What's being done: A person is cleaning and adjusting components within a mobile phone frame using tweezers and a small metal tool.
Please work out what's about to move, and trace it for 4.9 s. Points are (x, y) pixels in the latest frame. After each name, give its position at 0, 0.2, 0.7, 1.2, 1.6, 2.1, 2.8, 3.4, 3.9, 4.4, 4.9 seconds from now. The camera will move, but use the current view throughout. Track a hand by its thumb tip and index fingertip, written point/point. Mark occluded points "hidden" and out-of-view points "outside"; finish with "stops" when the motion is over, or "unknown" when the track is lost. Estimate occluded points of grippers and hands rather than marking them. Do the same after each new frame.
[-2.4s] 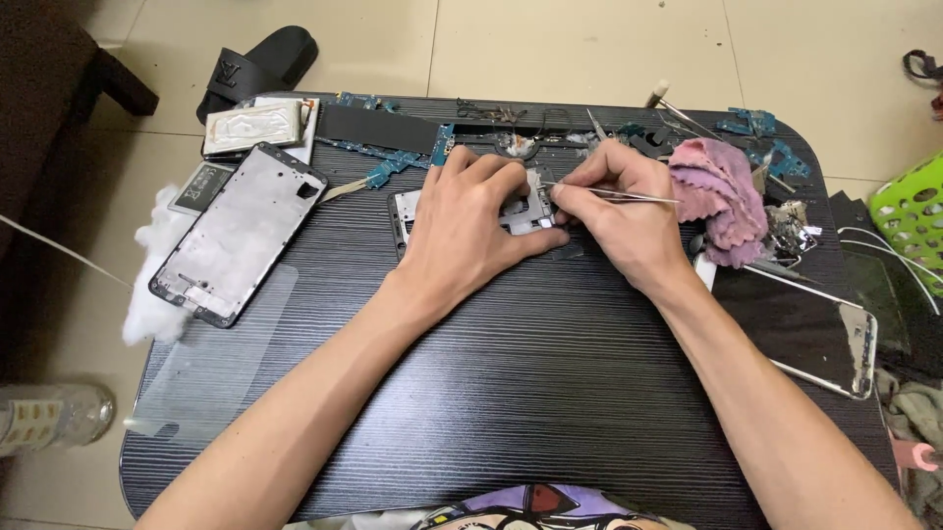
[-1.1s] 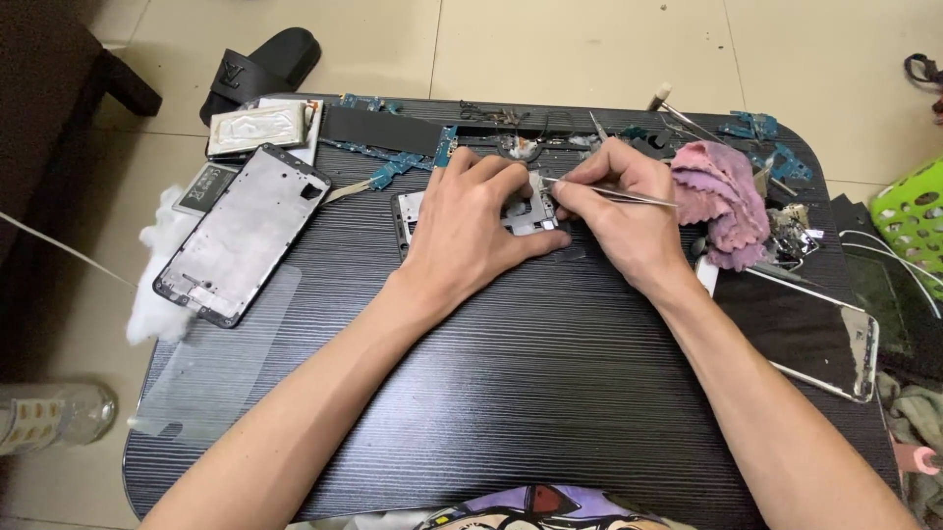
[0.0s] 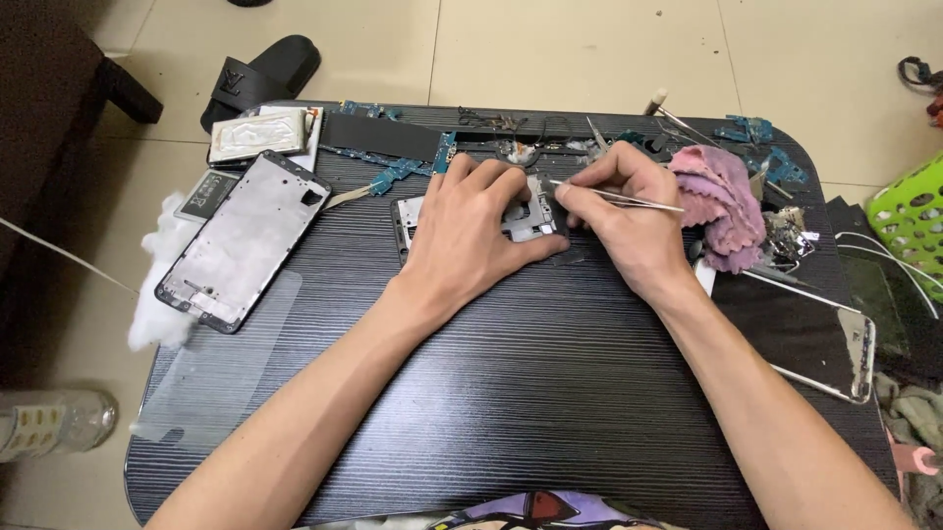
right hand: (562, 191)/(574, 180) (559, 192)/(575, 175) (558, 202)/(567, 192) (555, 201)/(565, 193) (554, 203)/(566, 196) (554, 202)/(565, 198) (552, 204)/(565, 199) (555, 205)/(566, 199) (554, 201)/(566, 198) (559, 201)/(569, 195) (557, 210)/(569, 202)

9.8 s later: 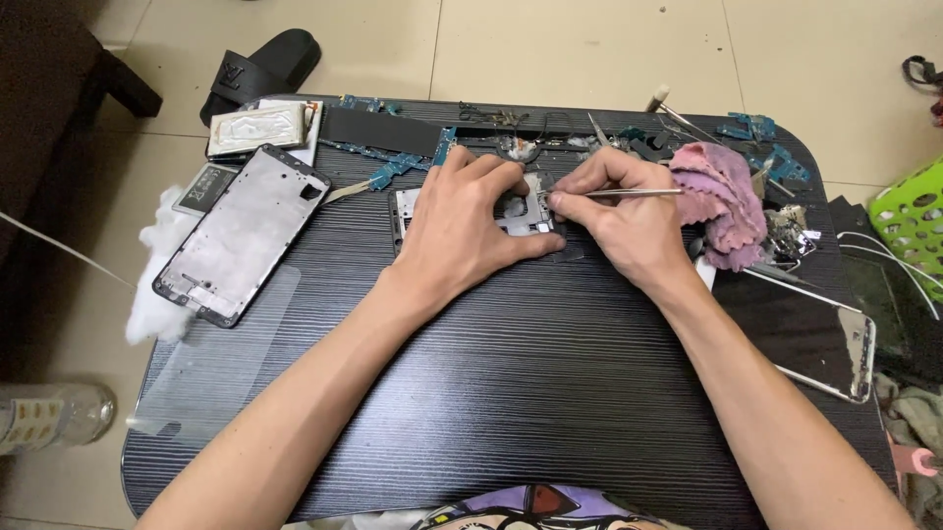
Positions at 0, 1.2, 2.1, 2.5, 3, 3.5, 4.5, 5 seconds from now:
left hand: (555, 244)/(519, 200) (546, 247)/(516, 204) (555, 240)/(513, 171) (553, 240)/(517, 174) (554, 237)/(518, 178) stops
right hand: (553, 196)/(563, 191) (557, 193)/(573, 180) (564, 193)/(584, 170) (555, 199)/(566, 186) (547, 212)/(563, 202) (547, 206)/(562, 195) stops

